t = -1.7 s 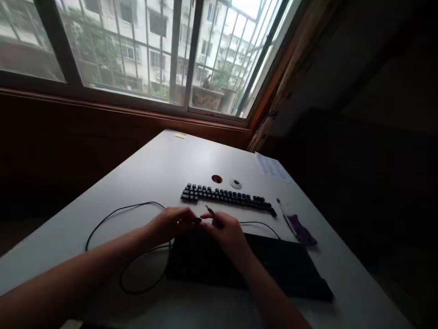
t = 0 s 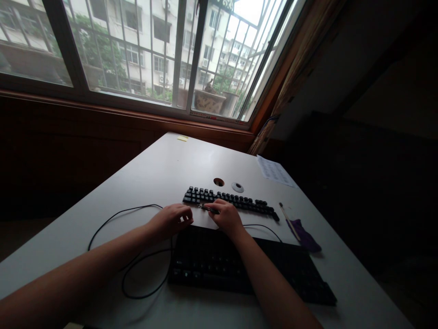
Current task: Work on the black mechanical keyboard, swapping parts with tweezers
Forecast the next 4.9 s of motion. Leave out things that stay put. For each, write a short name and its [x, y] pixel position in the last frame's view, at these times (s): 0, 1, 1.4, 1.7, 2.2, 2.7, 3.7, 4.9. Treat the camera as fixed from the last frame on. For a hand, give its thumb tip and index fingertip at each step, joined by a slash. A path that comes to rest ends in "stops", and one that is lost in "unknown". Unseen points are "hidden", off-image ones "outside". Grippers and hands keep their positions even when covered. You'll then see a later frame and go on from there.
tweezer-like keycap puller: [211, 209] [211, 210] [211, 210] [221, 198] [249, 196] [249, 210] [249, 239] [235, 243]
left hand: [191, 221]/[190, 221] [191, 223]/[191, 224] [190, 223]/[191, 223] [190, 223]/[191, 224] [191, 223]/[191, 224] [193, 231]/[196, 228] [192, 227]/[194, 228] [194, 227]/[194, 228]
right hand: [209, 211]/[203, 206] [209, 210]/[201, 201] [209, 209]/[201, 200] [216, 198]/[212, 195] [244, 195]/[240, 200] unknown

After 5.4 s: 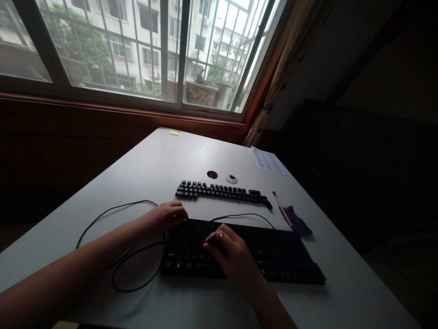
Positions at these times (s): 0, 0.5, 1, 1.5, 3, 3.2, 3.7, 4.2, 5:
tweezer-like keycap puller: [216, 239] [230, 229] [229, 228] [227, 228] [226, 228] [226, 228] [227, 228] [232, 227] [241, 224]
black keycap: hidden [212, 240] [208, 237] [206, 240] [202, 242] [202, 242] [201, 239] [198, 229] [194, 220]
left hand: [186, 219]/[187, 221] [186, 220]/[187, 221] [189, 222]/[192, 220] [200, 246]/[205, 239] [197, 251]/[201, 240] [195, 252]/[199, 241] [194, 249]/[200, 238] [194, 234]/[196, 227] [192, 224]/[192, 219]
right hand: [209, 243]/[209, 245] [223, 229]/[223, 235] [221, 228]/[220, 229] [217, 231]/[216, 234] [219, 229]/[217, 232] [219, 229]/[217, 232] [221, 228]/[220, 231] [225, 227]/[224, 229] [238, 222]/[234, 226]

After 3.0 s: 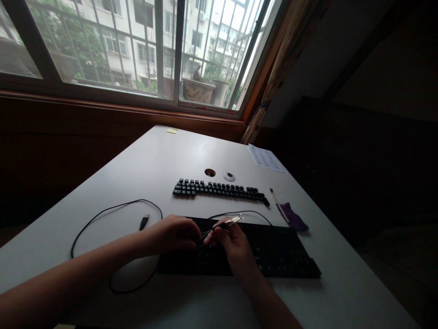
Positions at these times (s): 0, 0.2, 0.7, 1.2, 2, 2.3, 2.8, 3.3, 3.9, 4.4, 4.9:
tweezer-like keycap puller: [223, 226] [223, 226] [225, 225] [229, 224] [238, 222] [236, 217] [209, 216] [208, 204] [210, 201] [208, 203] [206, 207]
black keycap: [200, 240] [199, 240] [199, 237] [195, 227] [191, 218] [190, 216] [189, 215] [197, 201] [200, 198] stops
left hand: [194, 249]/[198, 238] [193, 251]/[197, 239] [192, 247]/[197, 236] [191, 232]/[194, 225] [190, 222]/[190, 217] [189, 221]/[189, 216] [188, 220]/[187, 213] [186, 212]/[187, 208] [184, 219]/[187, 221] stops
right hand: [216, 227]/[215, 230] [216, 227]/[215, 230] [219, 226]/[217, 228] [223, 224]/[221, 226] [235, 220]/[232, 223] [230, 216]/[226, 216] [196, 219]/[193, 210] [200, 206]/[198, 202] [204, 201]/[202, 197] [206, 204]/[198, 198] [205, 204]/[198, 198]

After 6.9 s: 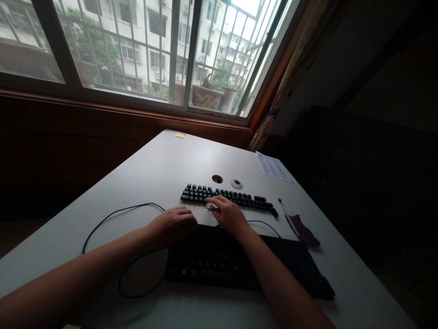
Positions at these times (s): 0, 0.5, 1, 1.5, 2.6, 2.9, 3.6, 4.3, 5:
tweezer-like keycap puller: [214, 209] [238, 211] [235, 235] [227, 245] [236, 238] [234, 236] [236, 236] [243, 232] [218, 229]
black keycap: hidden hidden hidden hidden [214, 244] [212, 246] [209, 243] [202, 230] [204, 229]
left hand: [193, 226]/[194, 229] [194, 226]/[195, 230] [195, 227]/[196, 229] [194, 227]/[196, 230] [205, 250]/[213, 241] [205, 255]/[211, 247] [198, 254]/[207, 246] [198, 235]/[201, 229] [201, 234]/[200, 227]
right hand: [213, 208]/[206, 201] [238, 207]/[231, 213] [229, 236]/[220, 241] [220, 250]/[216, 252] [225, 240]/[219, 241] [224, 241]/[218, 242] [227, 238]/[220, 239] [236, 233]/[232, 236] [205, 233]/[206, 231]

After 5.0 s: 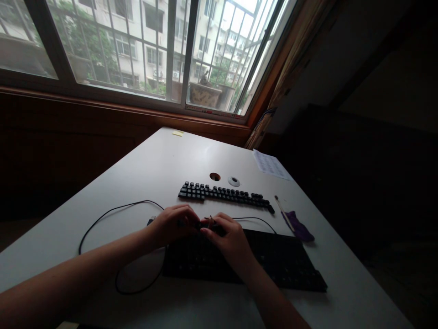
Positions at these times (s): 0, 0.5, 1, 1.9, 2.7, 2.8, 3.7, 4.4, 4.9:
tweezer-like keycap puller: [215, 226] [224, 204] [216, 203] [217, 204] [218, 205] [218, 206] [216, 207] [224, 196] [238, 212]
black keycap: [201, 226] [213, 207] [209, 205] [209, 203] [208, 201] stops
left hand: [198, 230]/[197, 224] [192, 223]/[197, 223] [188, 222]/[192, 225] [188, 232]/[196, 228] stops
right hand: [202, 229]/[203, 227] [216, 210]/[214, 208] [212, 206]/[210, 204] [213, 205]/[210, 203] [215, 205]/[209, 201] [215, 207]/[209, 202] [213, 208]/[206, 199] [218, 198]/[218, 198] [237, 215]/[234, 217]

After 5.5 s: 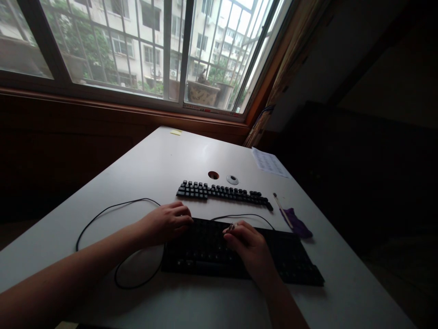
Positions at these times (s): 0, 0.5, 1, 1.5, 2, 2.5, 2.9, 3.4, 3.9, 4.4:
tweezer-like keycap puller: [231, 229] [232, 230] [242, 225] [230, 229] [228, 230] stops
black keycap: hidden hidden [219, 238] [210, 238] [208, 240] [206, 244] [206, 245] [204, 242] [201, 240] [200, 239]
left hand: [187, 228]/[193, 226] [187, 226]/[192, 226] [190, 227]/[195, 225] [201, 248]/[208, 235] [201, 249]/[205, 240] [201, 252]/[205, 244] [199, 250]/[205, 245] [196, 248]/[206, 237] [194, 241]/[206, 228] [192, 240]/[203, 229]
right hand: [227, 236]/[226, 238] [226, 235]/[226, 239] [234, 229]/[232, 227] [218, 235]/[217, 235] [216, 235]/[216, 235] [219, 235]/[216, 238] [219, 235]/[216, 236] stops

